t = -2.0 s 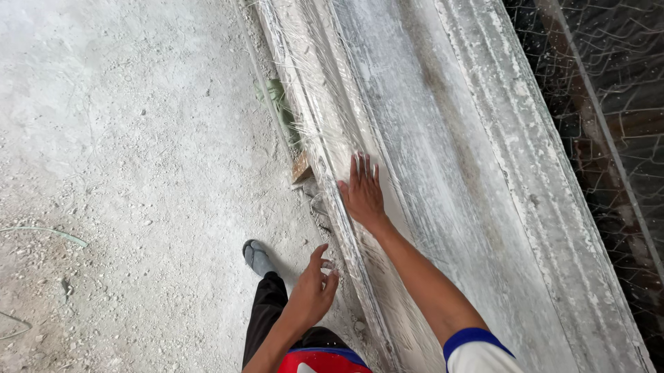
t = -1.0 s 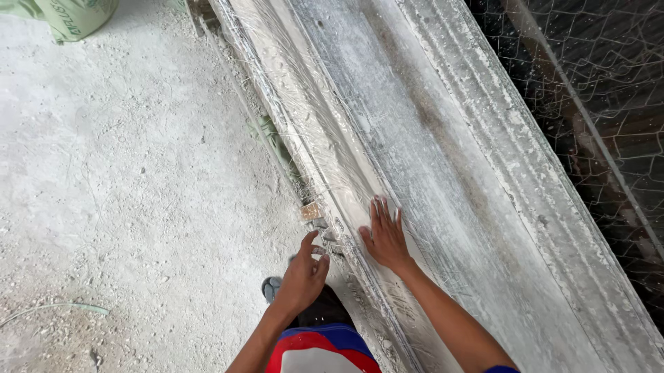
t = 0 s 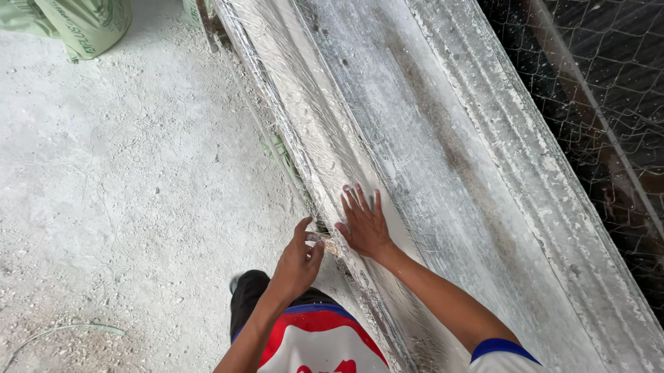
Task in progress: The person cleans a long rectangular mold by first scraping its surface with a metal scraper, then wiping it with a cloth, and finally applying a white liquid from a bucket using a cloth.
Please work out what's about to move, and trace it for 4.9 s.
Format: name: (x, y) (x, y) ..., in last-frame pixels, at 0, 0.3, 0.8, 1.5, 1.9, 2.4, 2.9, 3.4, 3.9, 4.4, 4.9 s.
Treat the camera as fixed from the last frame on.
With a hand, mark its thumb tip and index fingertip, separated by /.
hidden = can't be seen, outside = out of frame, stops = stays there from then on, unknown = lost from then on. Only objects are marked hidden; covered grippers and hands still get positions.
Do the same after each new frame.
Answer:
left hand: (322, 243)/(309, 215) (317, 227)/(305, 202) (314, 218)/(302, 194) (258, 126)/(248, 110) (243, 75)/(235, 62) (222, 32)/(216, 19) outside outside outside outside outside
right hand: (336, 223)/(344, 193) (347, 206)/(365, 177) (321, 163)/(335, 135) (269, 60)/(280, 31) (260, 1)/outside outside outside outside outside outside (292, 19)/(313, 44)

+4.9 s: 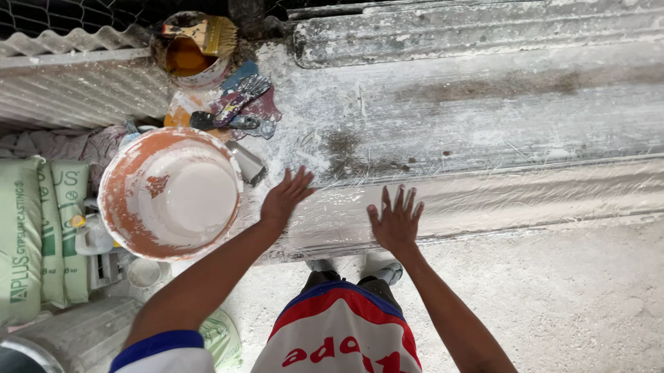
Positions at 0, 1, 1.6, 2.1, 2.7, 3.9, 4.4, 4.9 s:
left hand: (279, 202)/(314, 187) (351, 197)/(371, 187) (470, 184)/(488, 172) (540, 165)/(563, 155) (650, 131)/outside outside outside outside
right hand: (369, 206)/(386, 186) (409, 204)/(425, 191) (490, 217)/(506, 205) (563, 201)/(575, 190) outside outside outside outside

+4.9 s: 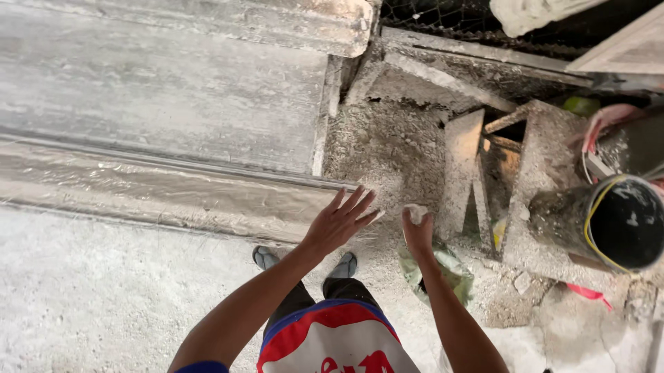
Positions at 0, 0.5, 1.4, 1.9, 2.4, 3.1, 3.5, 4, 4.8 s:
tuft of white plaster-coated fibers: (415, 213) (397, 187) (389, 207) (399, 211) (389, 210) (380, 203) (376, 202) (383, 202) (395, 233)
left hand: (355, 217)/(380, 208) (311, 196)/(343, 192) (387, 232)/(378, 201) (385, 218)/(384, 206) (364, 210)/(360, 205) (321, 202)/(310, 190) (357, 227)/(353, 209) (252, 179)/(230, 175) (383, 236)/(380, 233)
right hand: (408, 208)/(412, 202) (383, 176)/(381, 171) (388, 189)/(396, 191) (395, 209)/(399, 205) (405, 214)/(408, 211) (369, 215)/(372, 207) (362, 211)/(373, 202) (364, 211)/(378, 203) (406, 229)/(408, 223)

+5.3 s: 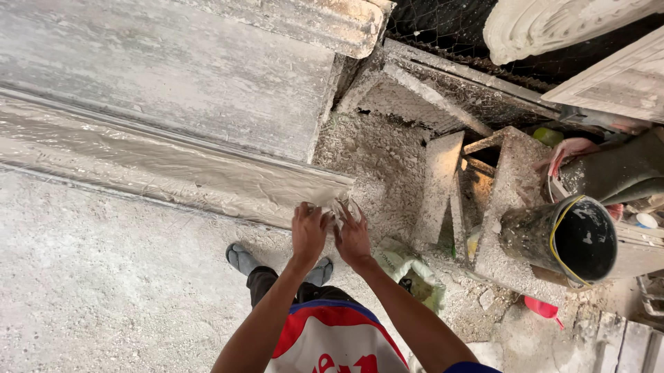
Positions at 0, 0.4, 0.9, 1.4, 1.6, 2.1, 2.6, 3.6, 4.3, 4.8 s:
left hand: (328, 217)/(322, 213) (331, 233)/(326, 210) (310, 260)/(307, 246) (306, 255)/(305, 238) (307, 253)/(307, 239) (270, 237)/(267, 229) (253, 249)/(243, 239) (163, 230)/(168, 218) (114, 230)/(93, 220) outside
right hand: (334, 224)/(334, 209) (338, 221)/(341, 212) (338, 229)/(338, 211) (313, 230)/(310, 201) (314, 199)/(318, 167) (333, 213)/(332, 192) (252, 231)/(242, 205) (183, 202)/(180, 173) (135, 220)/(123, 192) outside

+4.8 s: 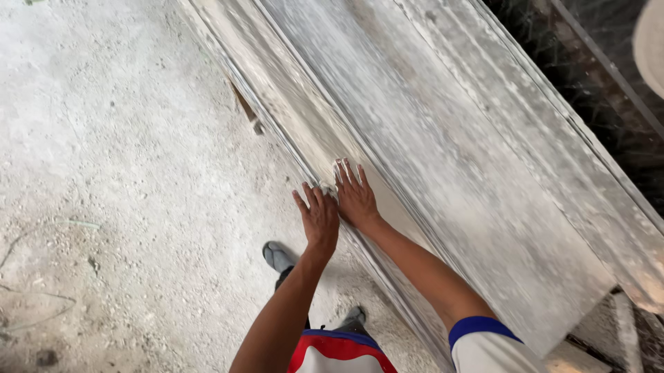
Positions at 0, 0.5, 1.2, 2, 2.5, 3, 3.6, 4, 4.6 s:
left hand: (325, 212)/(322, 198) (267, 144)/(262, 121) (223, 35)/(230, 37) (215, 58)/(213, 42) outside outside outside outside outside
right hand: (332, 193)/(336, 172) (274, 119)/(278, 99) (242, 58)/(245, 34) (228, 46)/(236, 28) outside outside outside outside outside

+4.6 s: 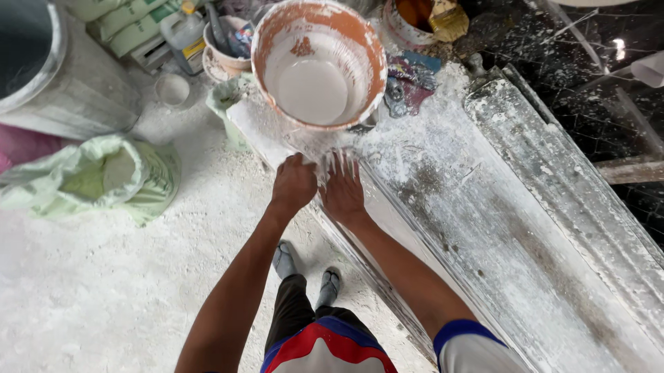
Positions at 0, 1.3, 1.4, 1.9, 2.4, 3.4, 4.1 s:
left hand: (312, 174)/(312, 167) (406, 260)/(410, 256) (423, 280)/(423, 276) outside outside outside outside
right hand: (321, 186)/(332, 165) (417, 263)/(437, 250) (434, 285)/(452, 270) outside outside outside outside

